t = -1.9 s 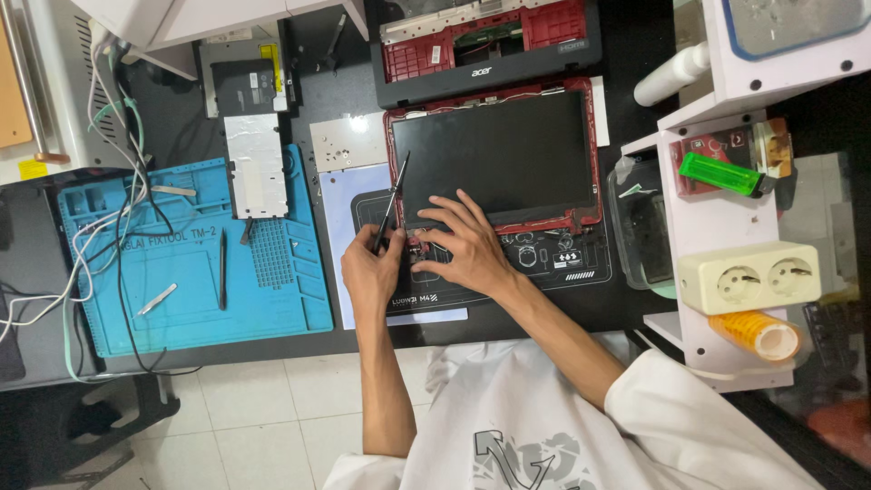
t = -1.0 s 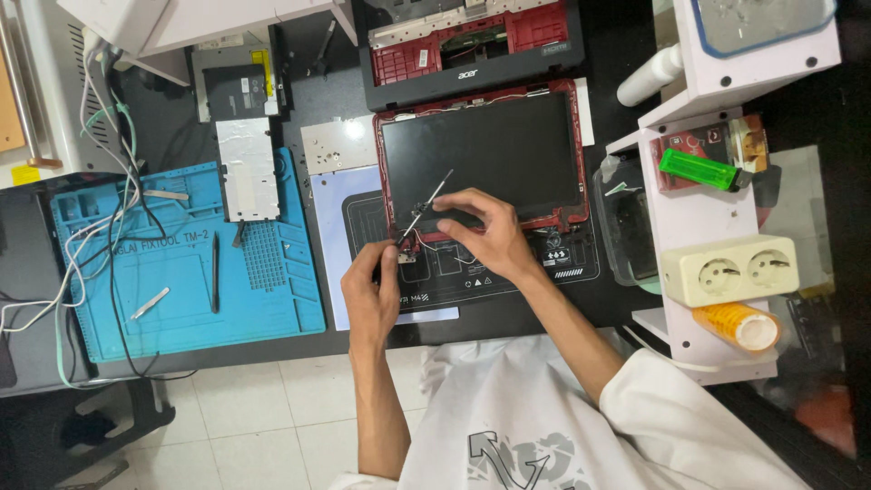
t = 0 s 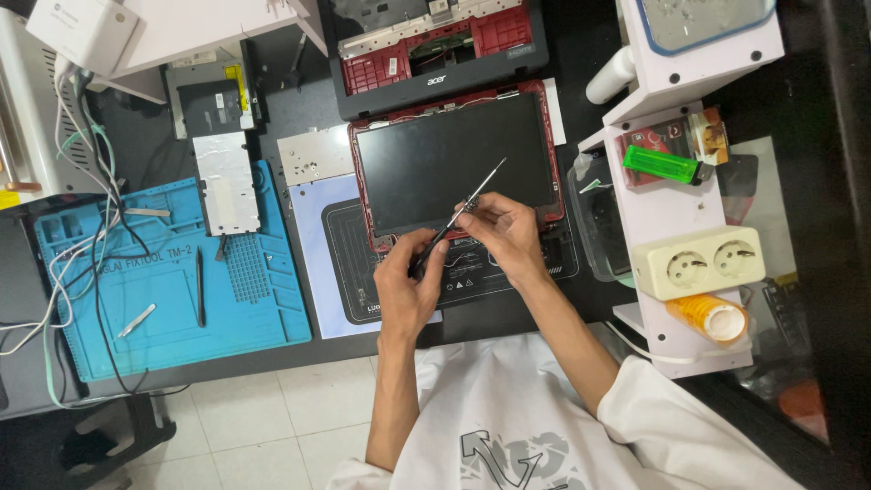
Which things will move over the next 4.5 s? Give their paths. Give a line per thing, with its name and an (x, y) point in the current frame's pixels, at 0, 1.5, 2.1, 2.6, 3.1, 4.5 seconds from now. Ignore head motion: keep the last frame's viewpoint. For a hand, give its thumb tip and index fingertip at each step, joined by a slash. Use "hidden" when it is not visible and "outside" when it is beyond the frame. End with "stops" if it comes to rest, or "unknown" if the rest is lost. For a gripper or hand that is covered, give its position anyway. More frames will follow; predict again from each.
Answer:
black-handled precision screwdriver with magnet on shaft: (453, 219) (455, 214) (462, 211) (471, 212) (476, 212) (457, 243)
left hand: (443, 244)/(432, 234) (444, 240)/(438, 238) (454, 239)/(446, 239) (461, 238)/(453, 238) (465, 241)/(455, 240) (431, 272)/(423, 260)
right hand: (462, 219)/(462, 210) (469, 215)/(464, 208) (467, 213)/(475, 208) (483, 206)/(491, 196) (486, 207)/(493, 200) (518, 200)/(516, 198)

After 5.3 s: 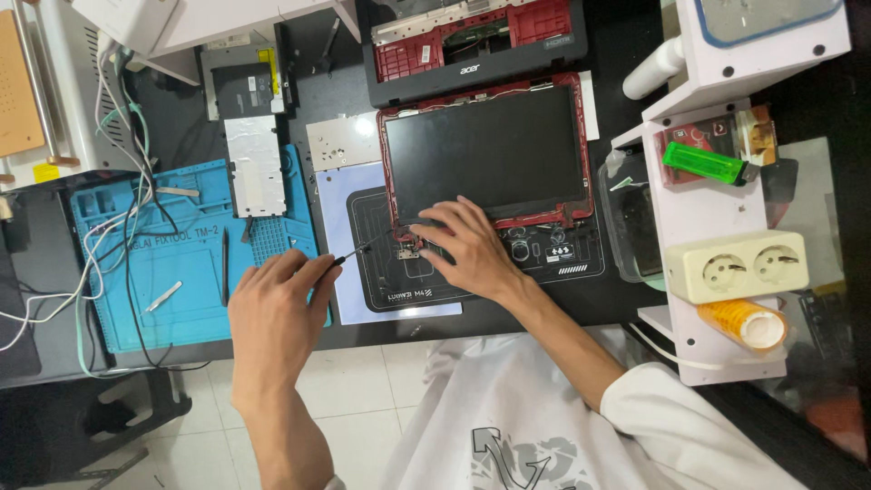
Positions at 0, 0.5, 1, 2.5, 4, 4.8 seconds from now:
black-handled precision screwdriver with magnet on shaft: (355, 253) (358, 240) (366, 234) (382, 219) (366, 217) (445, 240)
left hand: (335, 267)/(327, 261) (345, 249)/(337, 249) (356, 242)/(347, 245) (373, 229)/(358, 217) (341, 228)/(332, 232) (398, 256)/(395, 253)
right hand: (426, 255)/(414, 230) (408, 256)/(403, 231) (407, 257)/(403, 230) (408, 264)/(398, 232) (415, 261)/(408, 220) (481, 237)/(486, 220)

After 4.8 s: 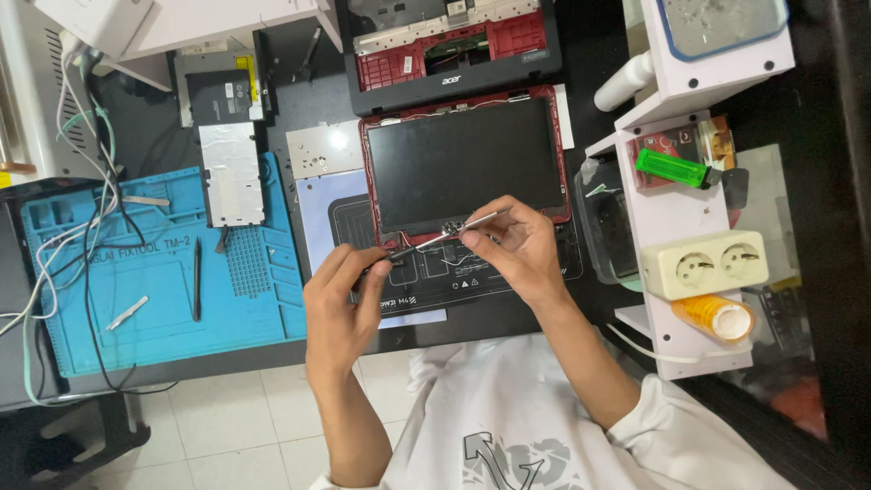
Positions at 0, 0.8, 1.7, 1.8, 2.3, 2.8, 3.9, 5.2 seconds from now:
black-handled precision screwdriver with magnet on shaft: (431, 242) (435, 251) (444, 248) (445, 247) (410, 243) (413, 241) (356, 248) (378, 242)
left hand: (386, 258)/(383, 255) (382, 266)/(391, 273) (395, 259)/(392, 275) (397, 259)/(397, 272) (365, 264)/(359, 259) (368, 260)/(362, 254) (339, 258)/(328, 259) (370, 261)/(365, 244)
right hand: (465, 239)/(470, 223) (470, 249)/(472, 232) (476, 234)/(470, 231) (475, 231)/(470, 230) (501, 203)/(497, 201) (483, 217)/(482, 214) (416, 263)/(406, 243) (415, 260)/(402, 249)

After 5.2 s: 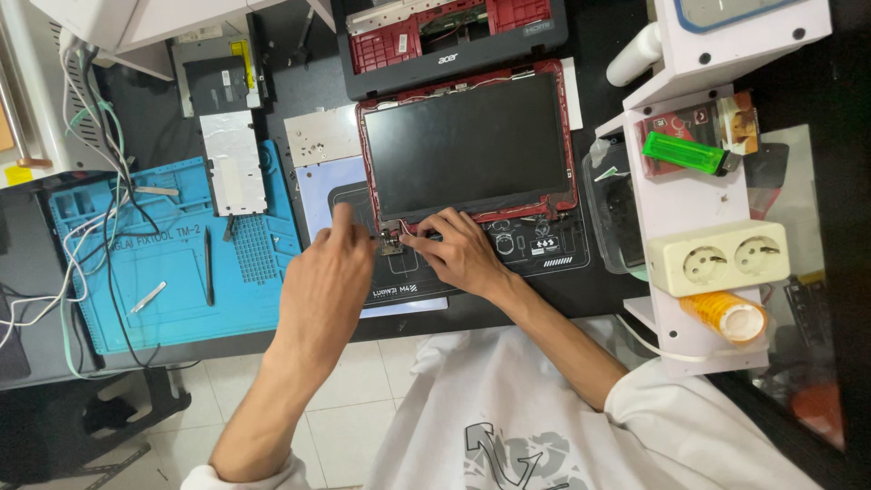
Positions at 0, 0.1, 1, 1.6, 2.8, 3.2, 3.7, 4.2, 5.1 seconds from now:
black-handled precision screwdriver with magnet on shaft: (372, 238) (378, 235) (381, 228) (384, 233) (370, 233) (393, 244) (422, 254) (432, 256) (437, 264)
left hand: (363, 258)/(357, 241) (360, 261)/(368, 237) (364, 253)/(370, 233) (361, 251)/(361, 249) (340, 240)/(344, 237) (358, 260)/(346, 260) (382, 268)/(371, 275) (390, 267)/(379, 284) (399, 271)/(386, 284)
right hand: (419, 251)/(404, 240) (417, 250)/(404, 239) (422, 245)/(406, 236) (422, 244)/(413, 232) (422, 242)/(417, 229) (433, 243)/(429, 221) (458, 255)/(460, 238) (463, 254)/(468, 229) (458, 263)/(454, 250)

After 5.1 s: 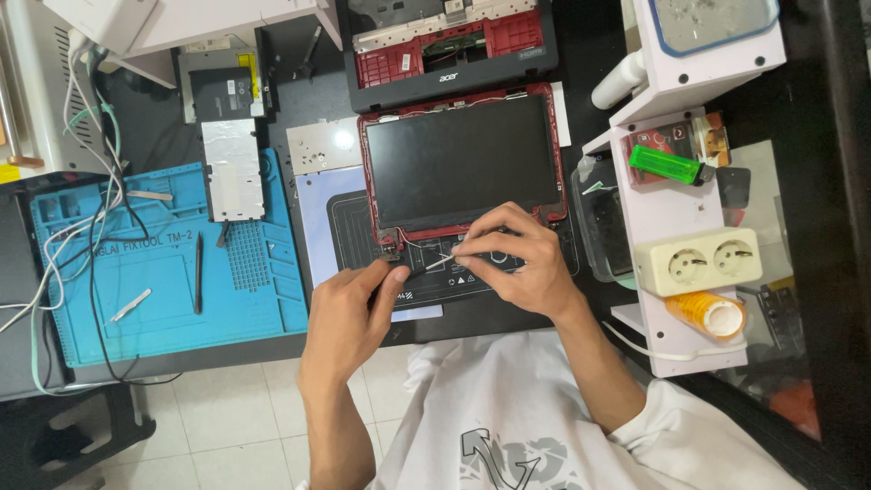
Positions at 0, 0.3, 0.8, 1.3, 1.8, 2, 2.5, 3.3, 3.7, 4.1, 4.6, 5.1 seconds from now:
black-handled precision screwdriver with magnet on shaft: (440, 263) (441, 259) (434, 251) (442, 255) (443, 256) (446, 259) (447, 256) (444, 254) (449, 254) (416, 258) (409, 265) (340, 270)
left hand: (404, 269)/(389, 283) (407, 269)/(391, 282) (403, 268)/(391, 264) (411, 271)/(398, 271) (413, 274)/(399, 273) (415, 273)/(402, 278) (419, 274)/(402, 275) (418, 276)/(400, 270) (422, 275)/(403, 271) (381, 275)/(373, 276) (376, 283)/(365, 283) (328, 281)/(312, 284)
right hand: (460, 262)/(457, 249) (467, 253)/(477, 243) (509, 219)/(521, 212) (474, 245)/(475, 235) (467, 254)/(470, 234) (465, 256)/(467, 239) (463, 256)/(469, 232) (468, 254)/(472, 242) (471, 253)/(479, 244) (503, 214)/(503, 216) (482, 228)/(481, 226) (422, 261)/(416, 227)

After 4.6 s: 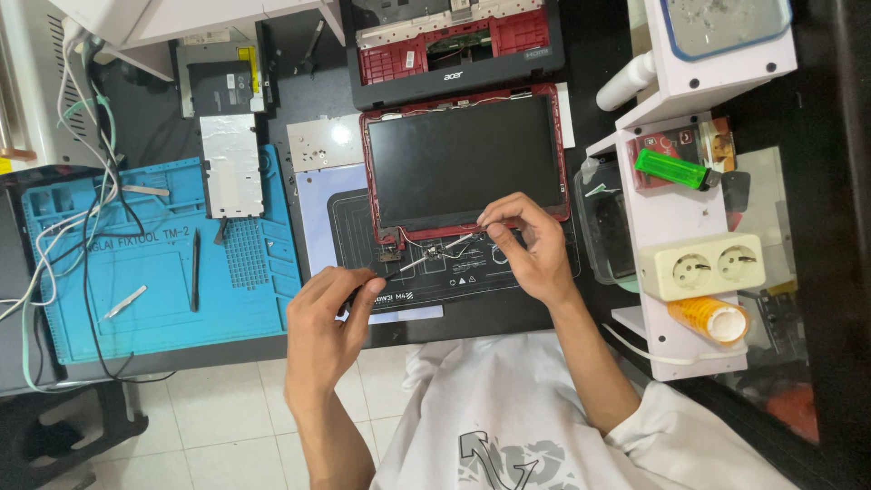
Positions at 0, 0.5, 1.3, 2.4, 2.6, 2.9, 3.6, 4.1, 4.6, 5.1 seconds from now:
black-handled precision screwdriver with magnet on shaft: (416, 261) (347, 266) (355, 245) (374, 234) (375, 235) (373, 234) (370, 234) (366, 230) (382, 240) (424, 264)
left hand: (383, 280)/(372, 279) (333, 277)/(317, 279) (347, 251)/(332, 256) (347, 254)/(351, 238) (354, 254)/(353, 243) (356, 250)/(349, 244) (356, 244)/(342, 239) (332, 249)/(348, 226) (350, 245)/(334, 255) (383, 271)/(372, 275)
right hand: (490, 226)/(488, 224) (427, 258)/(421, 223) (407, 259)/(393, 235) (407, 257)/(391, 233) (407, 257)/(391, 233) (408, 257)/(392, 233) (408, 257)/(394, 232) (410, 257)/(396, 228) (447, 226)/(442, 218) (447, 251)/(440, 239)

